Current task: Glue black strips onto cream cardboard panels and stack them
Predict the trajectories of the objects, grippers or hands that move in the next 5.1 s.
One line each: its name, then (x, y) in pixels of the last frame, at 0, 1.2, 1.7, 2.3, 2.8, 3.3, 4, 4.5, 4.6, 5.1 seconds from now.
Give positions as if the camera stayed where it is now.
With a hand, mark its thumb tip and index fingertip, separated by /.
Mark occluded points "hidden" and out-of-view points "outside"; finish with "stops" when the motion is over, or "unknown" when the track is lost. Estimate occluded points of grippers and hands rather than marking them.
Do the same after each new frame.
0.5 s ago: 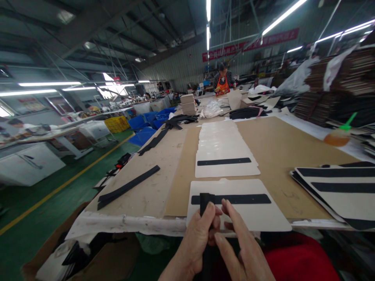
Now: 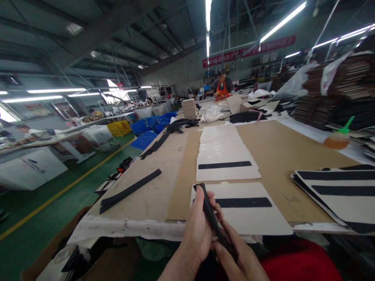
bundle of black strips: (213, 221) (250, 216) (269, 259) (211, 262) (221, 242) (209, 228) (213, 235) (151, 240) (166, 226) (180, 217)
black strip: hidden hidden hidden hidden hidden (226, 229) (240, 224) (289, 190) (279, 185) (231, 188)
left hand: (199, 187)/(213, 196) (212, 225)/(211, 200) unknown
right hand: (217, 243)/(215, 216) (255, 213)/(252, 190) outside/(245, 250) (246, 248)/(237, 239) (231, 223)/(222, 205) (237, 202)/(233, 198) (242, 190)/(239, 197) (253, 162)/(257, 171) (241, 165)/(246, 173) (206, 182)/(208, 185)

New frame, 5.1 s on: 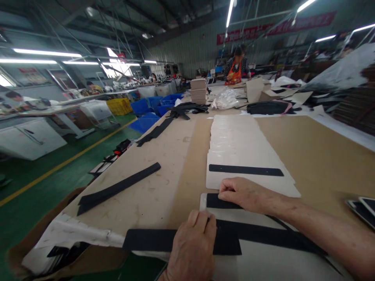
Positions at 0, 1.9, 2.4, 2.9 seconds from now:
bundle of black strips: (182, 241) hidden hidden (179, 230)
black strip: (264, 215) (245, 206) (244, 205) (240, 203)
right hand: (222, 196)/(225, 200) (290, 202)/(293, 204) (289, 201)/(295, 206) (295, 213)/(270, 201)

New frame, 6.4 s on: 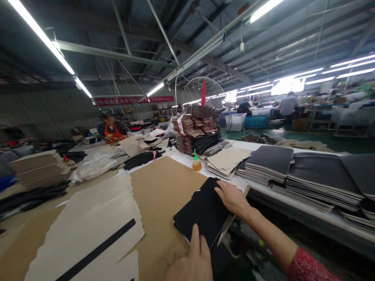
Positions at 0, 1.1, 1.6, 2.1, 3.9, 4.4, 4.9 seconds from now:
bundle of black strips: hidden (168, 256) (155, 279) outside hidden hidden hidden
cream cardboard panel: (206, 212) (206, 213) (211, 202) (217, 200) stops
cream cardboard panel: (122, 271) (122, 271) (122, 271) (122, 271) outside outside outside
left hand: (201, 257)/(199, 235) (194, 234)/(196, 213) (199, 240)/(197, 213) unknown
right hand: (217, 187)/(216, 184) (205, 191)/(207, 182) (240, 194)/(239, 191) outside outside outside outside

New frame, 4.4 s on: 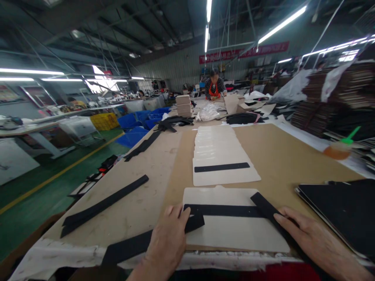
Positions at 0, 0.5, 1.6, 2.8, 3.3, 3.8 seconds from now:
bundle of black strips: (154, 239) (154, 238) (158, 237) hidden hidden (183, 230)
black strip: (284, 228) (256, 211) (222, 205) (219, 203) (218, 203) (217, 201)
left hand: (177, 230)/(189, 209) (176, 234)/(191, 220) (179, 238)/(192, 218) unknown
right hand: (275, 217)/(279, 227) (237, 199)/(241, 206) (203, 203)/(203, 201) (256, 197)/(259, 197) stops

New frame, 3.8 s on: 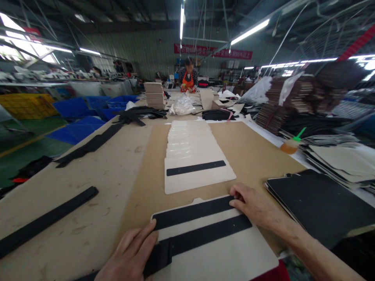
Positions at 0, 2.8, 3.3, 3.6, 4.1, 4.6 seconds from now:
bundle of black strips: (149, 261) (116, 223) (127, 230) outside outside outside
cream cardboard panel: (197, 165) (197, 165) (200, 181) (211, 234) (217, 234) (217, 234)
left hand: (138, 265)/(158, 230) (153, 198)/(162, 189) (164, 209)/(168, 193) outside/(157, 256) outside outside
right hand: (234, 201)/(234, 200) (279, 203)/(276, 217) (233, 196)/(231, 191) (268, 264)/(258, 238) outside/(200, 249) outside/(210, 258)

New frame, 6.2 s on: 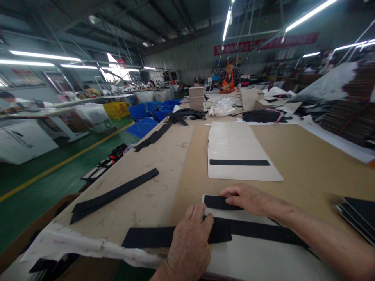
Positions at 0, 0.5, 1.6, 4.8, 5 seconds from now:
bundle of black strips: (175, 236) (175, 235) (185, 231) hidden (192, 258)
black strip: (252, 209) (251, 209) (244, 205) outside outside
cream cardboard panel: (241, 160) (241, 160) (241, 160) (247, 192) (256, 230)
left hand: (203, 237)/(212, 218) (204, 239)/(212, 220) (195, 237)/(208, 215) unknown
right hand: (227, 202)/(218, 201) (226, 200)/(218, 200) (285, 205)/(287, 207) (299, 230)/(290, 218) outside/(312, 254)

